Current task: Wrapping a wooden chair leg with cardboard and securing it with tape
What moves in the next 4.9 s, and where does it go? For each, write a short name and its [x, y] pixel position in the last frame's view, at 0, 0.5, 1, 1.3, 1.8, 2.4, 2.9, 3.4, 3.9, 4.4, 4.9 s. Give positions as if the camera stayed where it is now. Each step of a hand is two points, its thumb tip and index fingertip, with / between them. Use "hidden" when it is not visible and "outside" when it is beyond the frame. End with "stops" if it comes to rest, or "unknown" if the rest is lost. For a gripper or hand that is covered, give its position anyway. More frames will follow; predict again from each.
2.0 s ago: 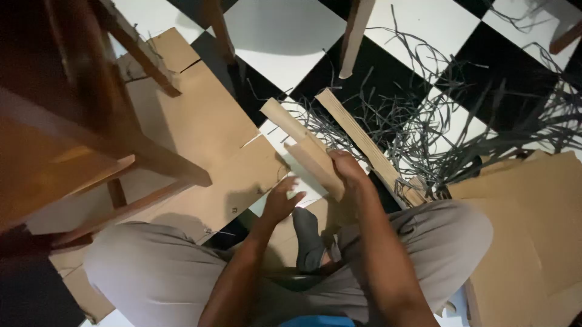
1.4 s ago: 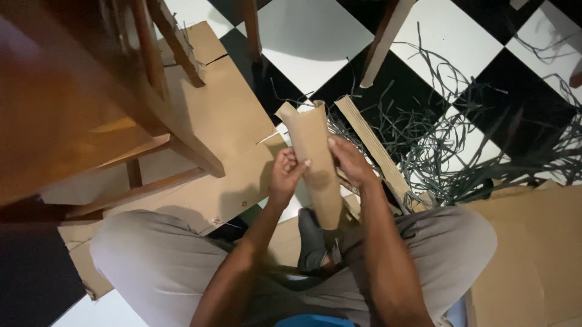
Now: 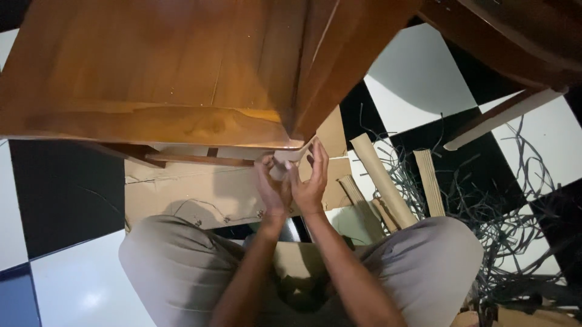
short curled cardboard sleeve: [290, 162] [285, 156] [287, 156] [289, 158] [303, 160] stops
long rolled cardboard piece: [383, 180] [383, 180] [383, 180] [383, 180] [383, 180] [383, 180] [383, 180] [409, 198] [394, 224] [385, 217] [385, 217]
black plastic tie strip: hidden hidden hidden hidden hidden hidden hidden hidden hidden [386, 213] [345, 201]
left hand: [294, 165]/[274, 156] [292, 161]/[278, 155] [291, 159]/[280, 142] [294, 161]/[282, 143] [299, 190]/[281, 183] [342, 221]/[338, 215] [345, 226]/[342, 219] [348, 225]/[340, 218] [345, 228]/[340, 227] [344, 226]/[341, 223] [344, 194]/[343, 199]
right hand: [287, 162]/[315, 140] [277, 160]/[293, 137] [278, 161]/[294, 136] [275, 167]/[293, 140] [321, 182]/[330, 173] [382, 216]/[391, 211] [382, 221]/[384, 219] [408, 230]/[410, 225] [398, 237]/[407, 237] [382, 220]/[384, 212] [346, 211]/[342, 207]

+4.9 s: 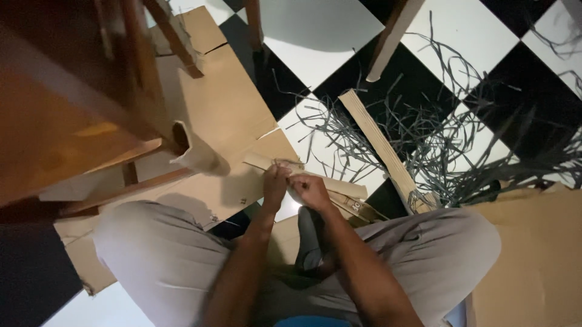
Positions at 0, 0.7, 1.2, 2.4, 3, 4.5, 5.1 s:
short curled cardboard sleeve: [199, 154] [199, 154] [199, 154] [201, 145] [208, 141] [191, 138] [191, 138]
black plastic tie strip: [289, 174] [267, 161] [240, 150] [240, 154] [203, 147] stops
left hand: [284, 168]/[287, 173] [264, 167]/[271, 167] [230, 140]/[187, 142] [189, 138]/[186, 135] [194, 148]/[200, 151] [209, 144]/[215, 144] [214, 155]/[213, 152]
right hand: [294, 183]/[289, 181] [274, 141]/[268, 138] [227, 120]/[219, 115] [202, 152]/[207, 132] [207, 146]/[212, 123] [218, 159]/[213, 163] [210, 146]/[212, 149]

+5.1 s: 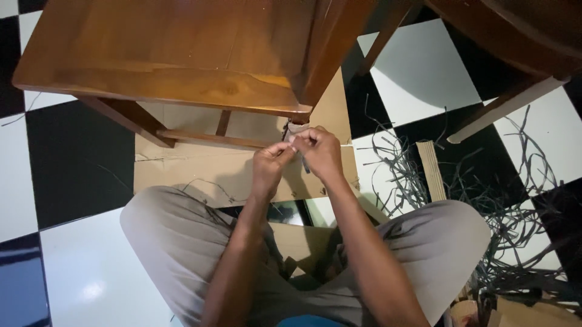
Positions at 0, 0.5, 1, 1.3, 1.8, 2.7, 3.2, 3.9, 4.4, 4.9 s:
black plastic tie strip: [291, 140] [289, 141] [287, 141] [287, 138] [294, 137] [299, 139] [299, 139] [294, 135] [295, 135] [301, 130]
left hand: [295, 151]/[296, 148] [298, 151]/[299, 152] [295, 146]/[295, 145] [289, 143]/[292, 144] [288, 141]/[290, 140] [299, 143]/[301, 144] [296, 141]/[299, 141] [299, 141]/[299, 147] [301, 139]/[301, 144] [293, 136]/[298, 140]
right hand: [295, 142]/[296, 145] [296, 147]/[296, 151] [291, 156]/[295, 160] [292, 153]/[292, 157] [306, 143]/[308, 130] [312, 152]/[305, 127] [310, 145]/[304, 132] [303, 150]/[299, 146] [304, 147]/[301, 148] [302, 141]/[299, 146]

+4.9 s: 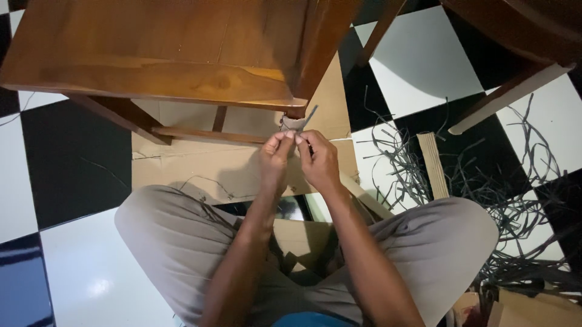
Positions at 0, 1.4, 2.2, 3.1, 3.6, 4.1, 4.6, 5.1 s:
left hand: [290, 134]/[295, 138] [292, 143]/[292, 152] [285, 145]/[285, 153] [287, 141]/[292, 146] [296, 146]/[297, 149] [294, 134]/[293, 137] stops
right hand: [299, 138]/[296, 143] [312, 131]/[312, 120] [313, 116]/[310, 104] [309, 130]/[309, 130] [302, 141]/[295, 135] [300, 141]/[294, 137] [302, 136]/[301, 138] [300, 135]/[298, 133]

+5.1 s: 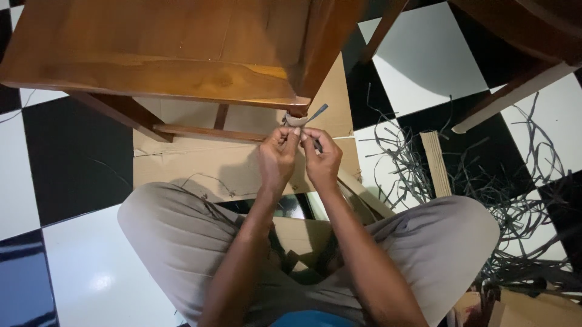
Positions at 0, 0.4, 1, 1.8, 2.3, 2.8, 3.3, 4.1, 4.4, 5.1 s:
black plastic tie strip: [304, 124] [302, 129] [299, 129] [298, 131] [300, 133] stops
black plastic tie strip: hidden hidden hidden hidden hidden hidden hidden [366, 184] [367, 189] [332, 184]
left hand: [297, 133]/[298, 137] [299, 141]/[301, 138] [295, 137]/[292, 134] [284, 127]/[282, 128] [287, 137]/[283, 135] [306, 170]/[305, 175] [321, 191]/[320, 192] [333, 203]/[332, 204] [335, 203]/[334, 205] [340, 180]/[332, 172]
right hand: [304, 135]/[302, 132] [301, 142]/[298, 136] [299, 142]/[299, 136] [312, 141]/[313, 145] [309, 153]/[307, 155] [314, 168]/[312, 167] [358, 190]/[362, 184] [365, 206]/[371, 200] [361, 208]/[368, 197] [340, 200]/[335, 197]

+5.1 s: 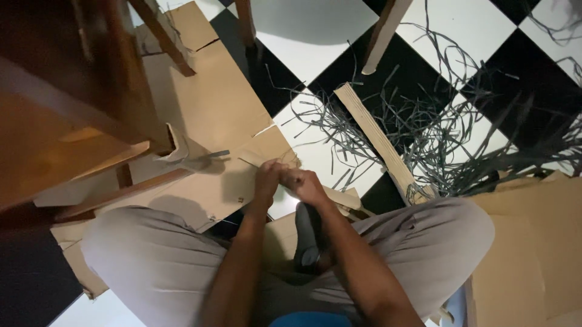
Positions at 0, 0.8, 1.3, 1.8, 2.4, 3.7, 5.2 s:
black plastic tie strip: [277, 171] [267, 157] [227, 124] [197, 140] [225, 150] [216, 161] [218, 162]
left hand: [284, 164]/[277, 159] [261, 172]/[262, 166] [187, 152]/[186, 157] [190, 147]/[195, 154] [196, 158]/[198, 157] [218, 166]/[216, 165] [211, 165]/[215, 165]
right hand: [288, 183]/[283, 183] [270, 142]/[266, 139] [224, 125]/[220, 120] [224, 124]/[219, 127] [229, 146]/[232, 148] [216, 154]/[214, 153] [224, 156]/[219, 156]

